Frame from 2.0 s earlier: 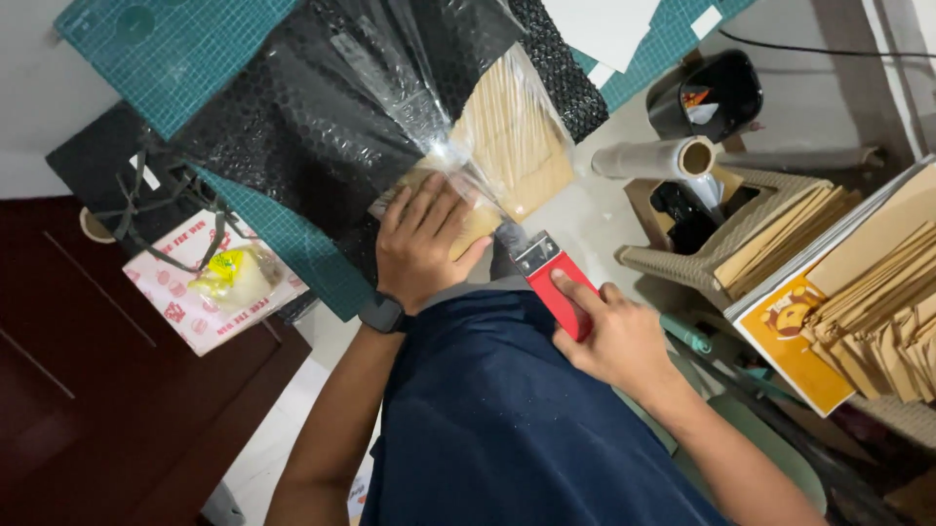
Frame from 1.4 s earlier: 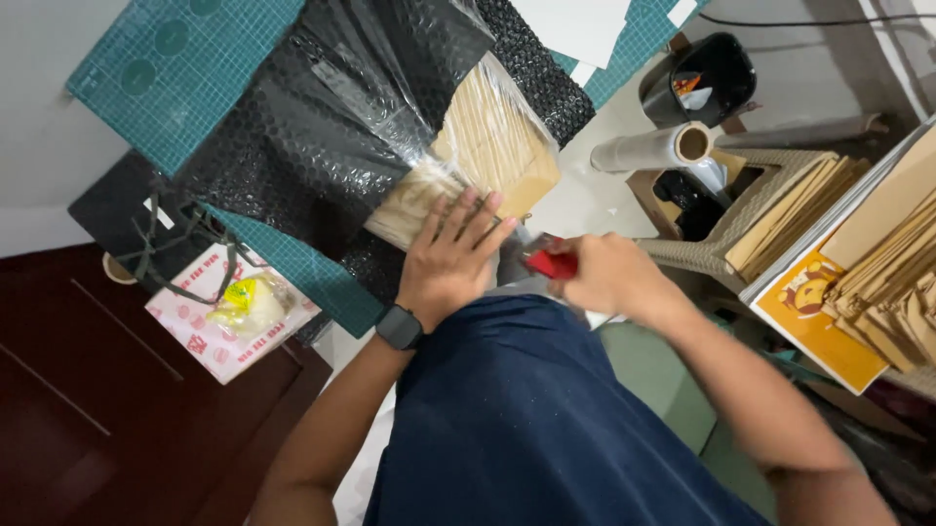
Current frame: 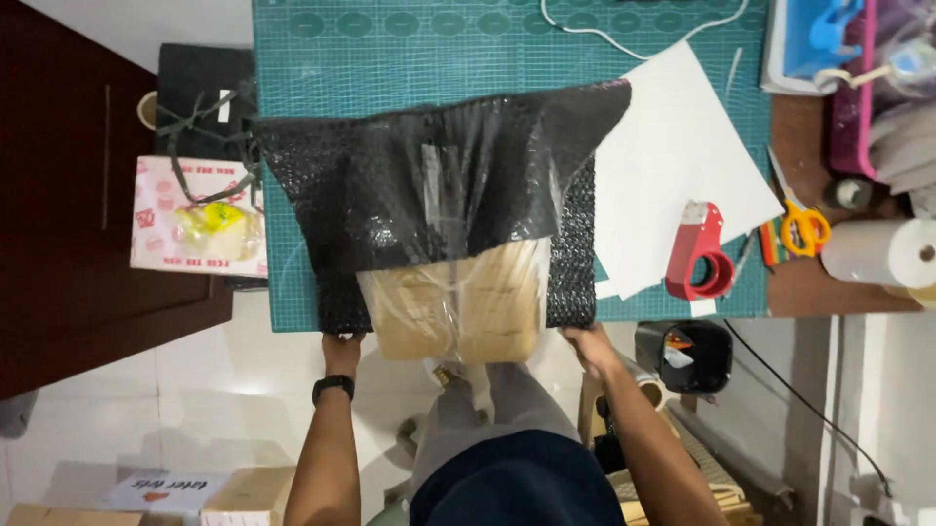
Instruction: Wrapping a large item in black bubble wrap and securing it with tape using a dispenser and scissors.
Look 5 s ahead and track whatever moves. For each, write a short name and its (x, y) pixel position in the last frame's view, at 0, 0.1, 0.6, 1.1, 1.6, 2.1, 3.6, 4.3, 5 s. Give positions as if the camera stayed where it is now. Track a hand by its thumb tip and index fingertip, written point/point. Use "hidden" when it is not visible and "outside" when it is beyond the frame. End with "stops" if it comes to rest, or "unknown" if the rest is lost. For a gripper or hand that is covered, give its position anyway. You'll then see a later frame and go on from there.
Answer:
black bubble wrap sheet: (446, 197) (444, 198) (452, 204) (443, 238) (436, 305) (441, 333) (441, 224) (442, 221) (455, 202)
left hand: (366, 326)/(344, 309) (357, 331)/(334, 319) (380, 386)/(371, 367) (333, 418)/(332, 406) (310, 455)/(305, 445) (303, 499)/(304, 464) (262, 245)/(232, 228) (260, 170)/(220, 149) (391, 207)/(335, 181)
right hand: (561, 333)/(567, 321) (552, 334)/(567, 317) (564, 369)/(576, 364) (590, 400)/(601, 409) (609, 432)/(613, 422) (659, 420)/(665, 405) (649, 209)/(683, 190) (640, 152)/(672, 137) (616, 155)/(634, 138)

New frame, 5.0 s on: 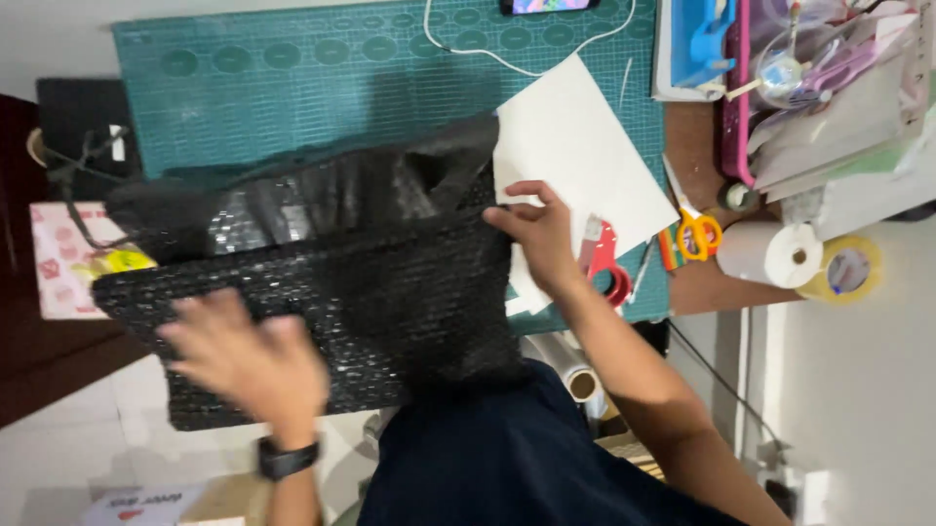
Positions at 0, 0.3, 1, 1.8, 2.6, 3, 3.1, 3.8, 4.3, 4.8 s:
black bubble wrap sheet: (336, 278) (352, 264) (341, 269) (331, 277) (332, 278) (330, 281) (329, 276) (329, 278) (327, 287) (323, 292)
orange-handled scissors: (692, 222) (692, 222) (687, 217) (579, 197) (546, 206) (516, 202) (520, 204) (511, 210) (475, 209) (452, 212)
left hand: (257, 308)/(184, 303) (357, 277)/(299, 251) (349, 272)/(291, 248) (351, 271)/(289, 247) (387, 256)/(284, 245) (403, 253)/(281, 247) (403, 250)/(279, 250) (408, 249)/(280, 251) (426, 254)/(285, 245) (432, 265)/(368, 243)
right hand: (491, 216)/(511, 195) (516, 209)/(527, 194) (689, 243)/(704, 216) (588, 219)/(567, 191) (559, 214)/(537, 201) (526, 211)/(507, 201) (527, 211)/(513, 200) (528, 198)/(503, 201) (496, 209)/(467, 206) (476, 206)/(442, 209)

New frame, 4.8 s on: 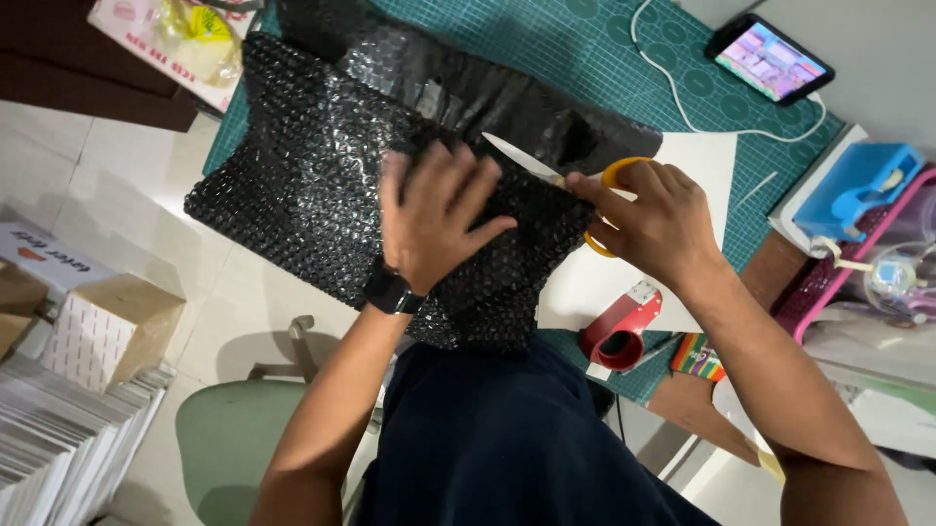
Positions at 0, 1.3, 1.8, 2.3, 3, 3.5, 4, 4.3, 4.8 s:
black bubble wrap sheet: (409, 175) (368, 177) (343, 171) (343, 163) (370, 172) (364, 162) (366, 154) (357, 153) (355, 152)
orange-handled scissors: (578, 187) (523, 166) (483, 147) (499, 149) (424, 122) (452, 126) (398, 102) (405, 97) (390, 99)
left hand: (517, 221)/(487, 161) (516, 227)/(509, 193) (491, 214)/(490, 178) (493, 218)/(494, 185) (496, 213)/(492, 193) (505, 220)/(506, 194) (500, 220)/(507, 198) (486, 209)/(491, 187) (475, 191)/(472, 163)
right hand: (600, 197)/(577, 177) (578, 181)/(539, 161) (528, 158)/(503, 141) (530, 172)/(519, 144) (475, 129)/(450, 118) (501, 138)/(476, 120) (462, 110)/(425, 98) (463, 109)/(429, 94) (443, 118)/(422, 99)

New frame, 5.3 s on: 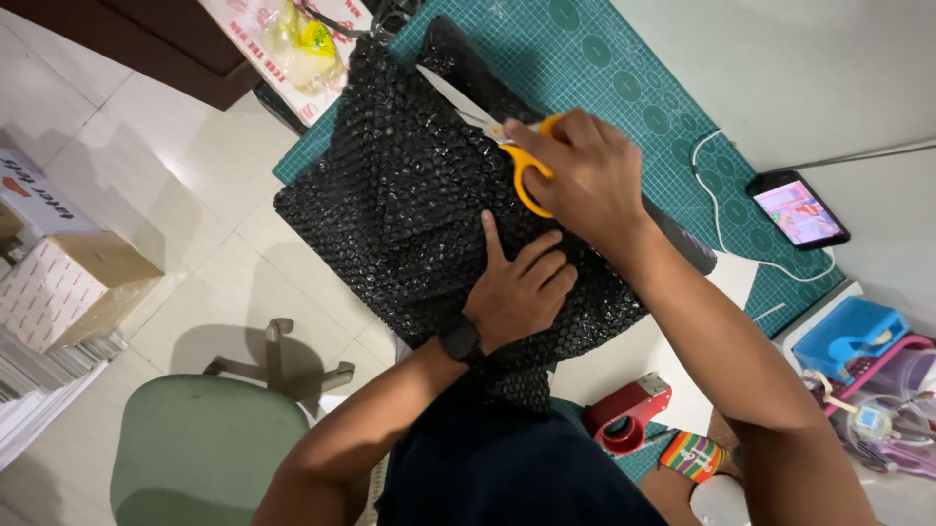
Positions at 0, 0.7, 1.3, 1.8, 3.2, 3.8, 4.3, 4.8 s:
black bubble wrap sheet: (468, 205) (515, 241) (548, 260) (520, 242) (518, 211) (582, 210) stops
orange-handled scissors: (505, 137) (639, 66) (713, 361) (725, 378) stops
left hand: (572, 278)/(570, 269) (576, 275)/(576, 270) (560, 299)/(558, 300) (557, 305)/(558, 309) (469, 169)/(456, 140) (591, 258)/(608, 185) (545, 265)/(553, 240) (552, 274)/(560, 261)
right hand: (522, 151)/(509, 126) (618, 103)/(652, 58) (707, 380)/(718, 361) (525, 232)/(563, 196) (597, 230)/(607, 246) (596, 346)/(605, 329) (601, 257)/(598, 239) (599, 266)/(598, 258)

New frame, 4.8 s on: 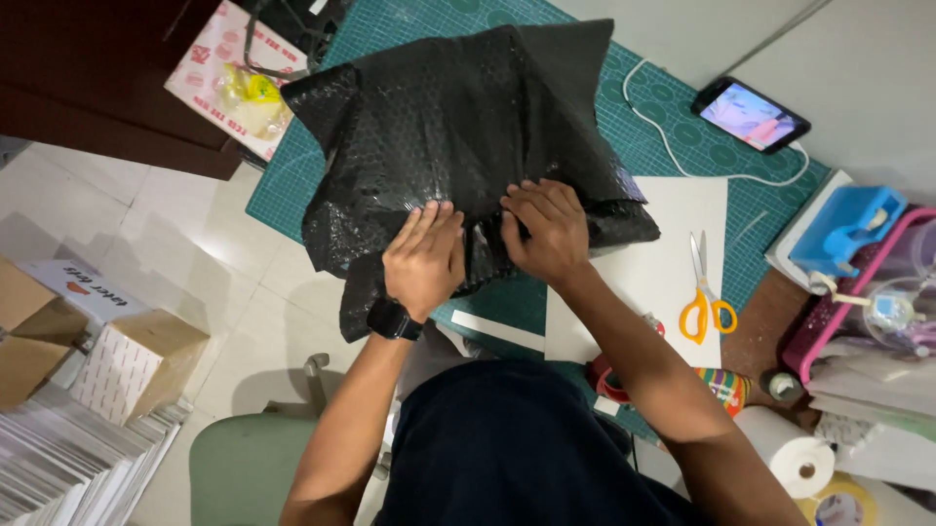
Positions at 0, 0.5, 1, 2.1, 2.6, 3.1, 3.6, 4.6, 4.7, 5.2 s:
black bubble wrap sheet: (461, 161) (465, 161) (475, 161) (391, 177) (397, 173) (427, 181) (440, 176) (473, 154) (478, 155) (497, 171)
red tape dispenser: (617, 368) (617, 368) (617, 368) (466, 76) (519, 257) (539, 308) (543, 352) (652, 345) (657, 346) (645, 350)
left hand: (461, 228)/(463, 213) (487, 255)/(479, 214) (506, 264)/(487, 217) (495, 271)/(464, 224) (483, 275)/(460, 233) (501, 270)/(475, 225) (503, 271)/(491, 234) (539, 304)/(541, 288) (527, 276)/(535, 277) (481, 20)/(453, 56)
right hand: (501, 208)/(498, 201) (532, 222)/(534, 193) (643, 344)/(669, 355) (436, 69)/(459, 39) (486, 279)/(517, 249) (518, 357)/(545, 307) (522, 392)/(543, 345) (622, 360)/(648, 333) (624, 358)/(646, 333) (586, 255)/(557, 252)

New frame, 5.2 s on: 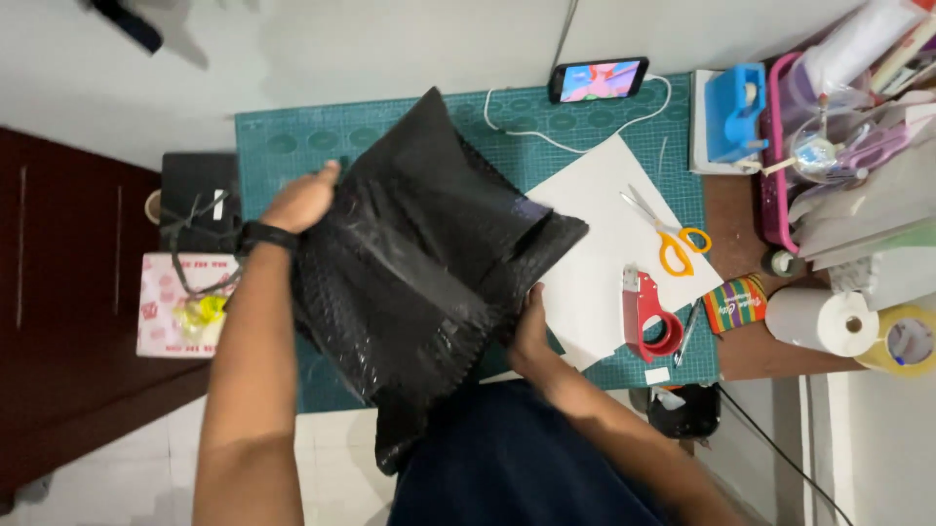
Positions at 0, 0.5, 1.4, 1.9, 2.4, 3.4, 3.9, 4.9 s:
black bubble wrap sheet: (424, 263) (432, 261) (386, 344) (374, 373) (354, 384) (353, 350) (390, 356) (413, 344)
plastic-wrapped brown paper bundle: hidden hidden (395, 320) (371, 353) (371, 353) (371, 353) hidden hidden
left hand: (338, 158)/(338, 190) (330, 162)/(318, 194) (272, 391)/(291, 354) (403, 479)/(416, 461) (374, 379)/(356, 393) (417, 350)/(422, 319) (430, 346)/(430, 335) (410, 360)/(395, 342)
right hand: (541, 273)/(521, 279) (537, 246)/(519, 244) (541, 270)/(531, 224) (484, 479)/(464, 368) (448, 384)/(464, 360) (415, 295)/(408, 291) (449, 328)/(429, 313) (294, 462)/(263, 435)

